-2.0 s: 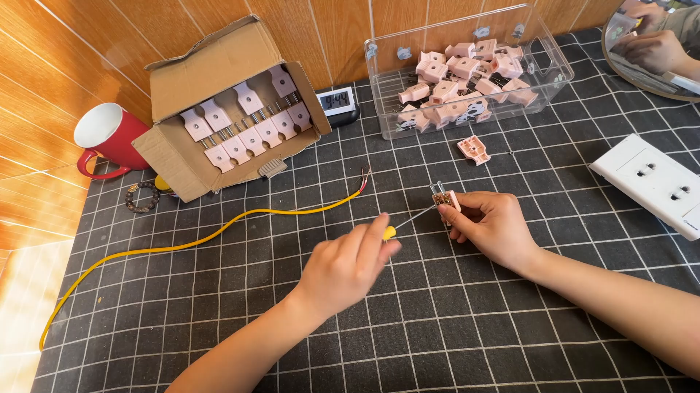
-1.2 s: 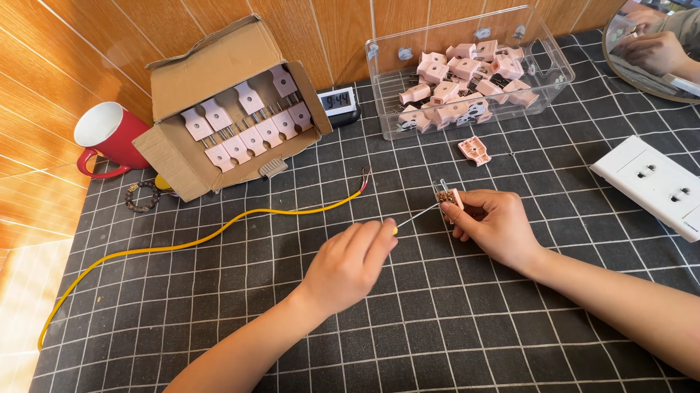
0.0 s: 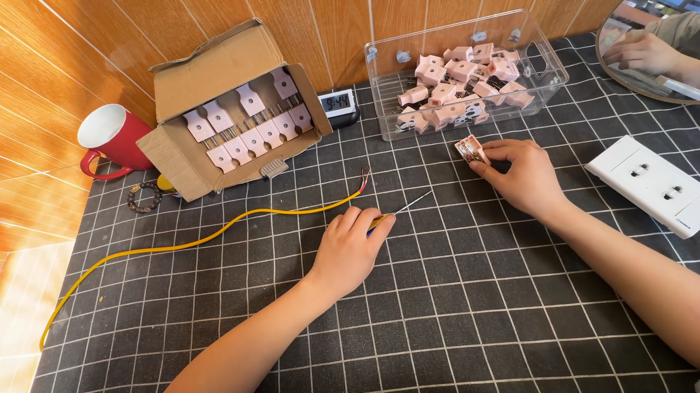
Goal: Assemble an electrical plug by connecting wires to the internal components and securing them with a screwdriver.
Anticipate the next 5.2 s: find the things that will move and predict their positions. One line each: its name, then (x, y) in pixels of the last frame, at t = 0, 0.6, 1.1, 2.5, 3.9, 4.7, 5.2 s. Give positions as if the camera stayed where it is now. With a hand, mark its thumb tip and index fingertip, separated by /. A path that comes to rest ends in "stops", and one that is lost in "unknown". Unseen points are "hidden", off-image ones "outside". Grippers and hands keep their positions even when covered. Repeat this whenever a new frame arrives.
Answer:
yellow and blue screwdriver: (386, 217) (371, 210) stops
pink plug body with prongs: (471, 150) (450, 203) (431, 247) (436, 220) (442, 199) (420, 279) (440, 218)
pink plug cover: (472, 155) (422, 197) (396, 250) (407, 244) hidden hidden hidden
left hand: (370, 231)/(389, 221) (400, 233)/(395, 201) (421, 272)/(414, 237) (408, 261)/(419, 242) (416, 260)/(430, 225) (391, 239)/(398, 206) (408, 256)/(410, 247)
right hand: (474, 162)/(474, 156) (441, 201)/(435, 201) (425, 249)/(413, 251) (430, 219)/(421, 217) (444, 206)/(432, 198) (419, 286)/(405, 278) (443, 212)/(425, 216)

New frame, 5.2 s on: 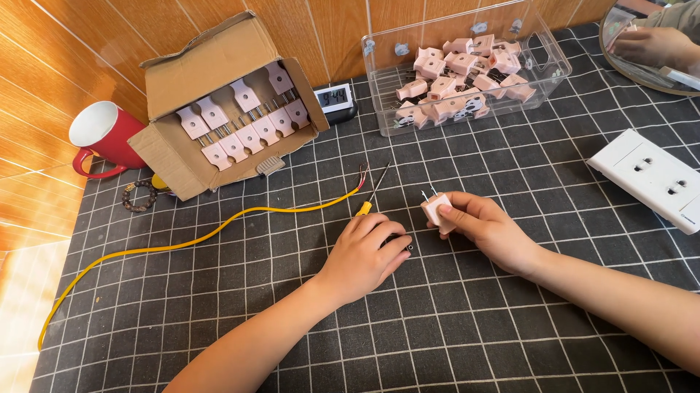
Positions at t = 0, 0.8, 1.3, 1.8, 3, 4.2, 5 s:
pink plug body with prongs: (439, 212) (418, 234) (414, 235) (391, 217) (421, 253) (417, 248) (409, 238)
pink plug cover: hidden (412, 237) (409, 238) (386, 221) (413, 254) (414, 252) (406, 241)
left hand: (406, 250)/(408, 241) (410, 249)/(416, 246) (413, 250)/(391, 197) (388, 223)/(367, 185) (415, 260)/(404, 208) (417, 264)/(406, 210) (403, 254)/(395, 195)
right hand: (442, 206)/(424, 210) (417, 258)/(411, 231) (417, 259)/(408, 230) (418, 255)/(412, 249) (421, 246)/(415, 256) (418, 274)/(421, 258) (412, 264)/(406, 243)

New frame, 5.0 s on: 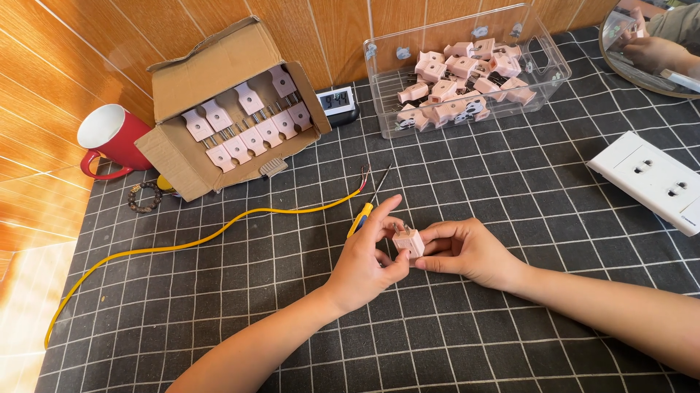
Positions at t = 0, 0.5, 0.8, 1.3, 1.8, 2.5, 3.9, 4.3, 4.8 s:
yellow and blue screwdriver: (366, 209) (366, 209) (366, 209) (347, 195) (378, 243) (378, 239) (385, 238) (377, 239) (379, 234)
pink plug body with prongs: (411, 241) (415, 252) (423, 222) (434, 203) (432, 202) (429, 206) stops
pink plug cover: (408, 245) (411, 255) (422, 224) (433, 205) (430, 204) (426, 208) stops
left hand: (405, 258)/(397, 199) (410, 271)/(401, 204) (389, 230)/(383, 183) (328, 209)/(348, 192) (382, 252)/(376, 237) (378, 241)/(379, 237) (381, 251)/(388, 242) (391, 250)/(369, 222) (376, 241)/(383, 237)
right hand: (414, 268)/(408, 247) (415, 273)/(414, 254) (423, 244)/(419, 227) (431, 222)/(427, 207) (433, 222)/(429, 209) (423, 226)/(426, 211) stops

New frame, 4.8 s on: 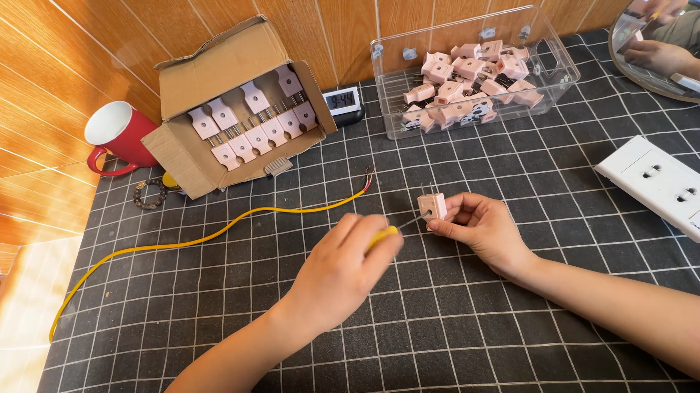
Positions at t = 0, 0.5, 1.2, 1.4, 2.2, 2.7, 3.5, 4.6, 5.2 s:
yellow and blue screwdriver: (389, 231) (386, 233) (390, 234) (383, 220) (392, 261) (403, 234) (409, 232) (411, 225) (396, 249)
pink plug body with prongs: (435, 206) (434, 207) (433, 207) (446, 196) (473, 205) (453, 203) (441, 210) (441, 200) (435, 220)
pink plug cover: (429, 207) (428, 209) (426, 209) (439, 197) (466, 210) (448, 206) (438, 213) (434, 203) (434, 224)
left hand: (383, 240)/(391, 235) (395, 245)/(390, 223) (380, 244)/(394, 237) (384, 233)/(387, 210) (395, 255)/(432, 250) (397, 251)/(406, 230) (387, 250)/(406, 224) (396, 241)/(413, 215) (403, 240)/(399, 205)
right hand: (432, 226)/(437, 214) (429, 226)/(436, 213) (428, 226)/(435, 215) (440, 216)/(450, 202) (465, 236)/(483, 214) (447, 227)/(453, 203) (441, 231)/(445, 209) (436, 218)/(439, 202) (440, 220)/(429, 211)

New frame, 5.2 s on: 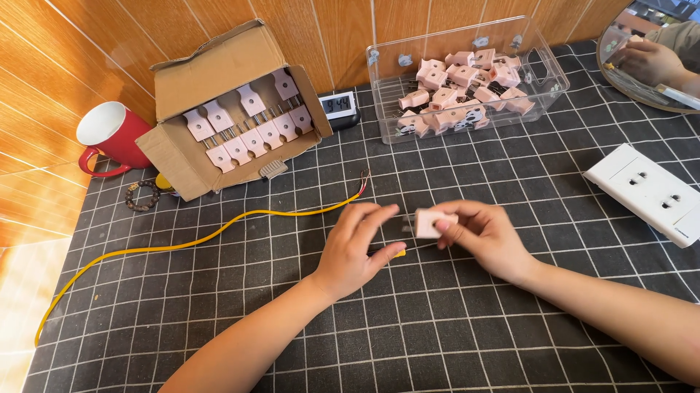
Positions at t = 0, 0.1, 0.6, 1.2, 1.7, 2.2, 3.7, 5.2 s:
pink plug body with prongs: (432, 224) (424, 236) (416, 240) (416, 264) (406, 250) (239, 120) (229, 113) (229, 113)
pink plug cover: (431, 227) (424, 240) (416, 241) (415, 267) (406, 252) (239, 119) (229, 113) (229, 113)
pink two-prong plug: (415, 99) (415, 99) (415, 99) (415, 99) (415, 99) (415, 99) (415, 99) (412, 249)
left hand: (401, 243)/(397, 208) (408, 254)/(400, 208) (409, 253)/(408, 228) (412, 258)/(421, 238) (410, 262)/(413, 234) (239, 129)/(228, 114) (330, 140)/(339, 132) (395, 256)/(407, 238)
right hand: (437, 223)/(426, 214) (427, 238)/(416, 226) (426, 259)/(422, 222) (417, 271)/(411, 254) (422, 276)/(419, 236) (423, 258)/(413, 241) (419, 262)/(411, 261) (433, 230)/(411, 240)

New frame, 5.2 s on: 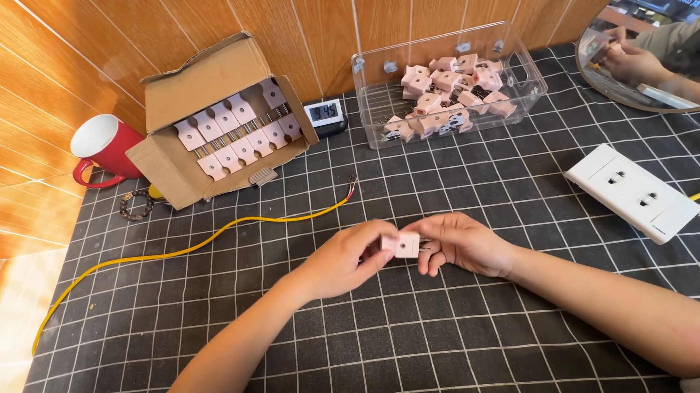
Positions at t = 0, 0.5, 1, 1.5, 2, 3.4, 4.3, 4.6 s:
yellow and blue screwdriver: hidden (378, 246) (357, 215) (369, 224) (371, 224) (380, 230) (376, 216) (369, 216)
pink two-prong plug: (402, 245) (419, 214) (436, 187) (435, 190) (431, 190) (433, 186) (436, 181) (434, 188)
left hand: (387, 253)/(398, 234) (373, 251)/(390, 225) (362, 221)/(359, 209) (367, 233)/(371, 217) (367, 234)/(370, 220) (374, 240)/(382, 220) (372, 227)/(374, 206) (359, 215)/(371, 209)
right hand: (424, 227)/(403, 237) (436, 216)/(407, 205) (458, 188)/(431, 185) (454, 192)/(427, 185) (446, 197)/(431, 182) (452, 186)/(429, 177) (442, 187)/(439, 169) (438, 197)/(437, 177)

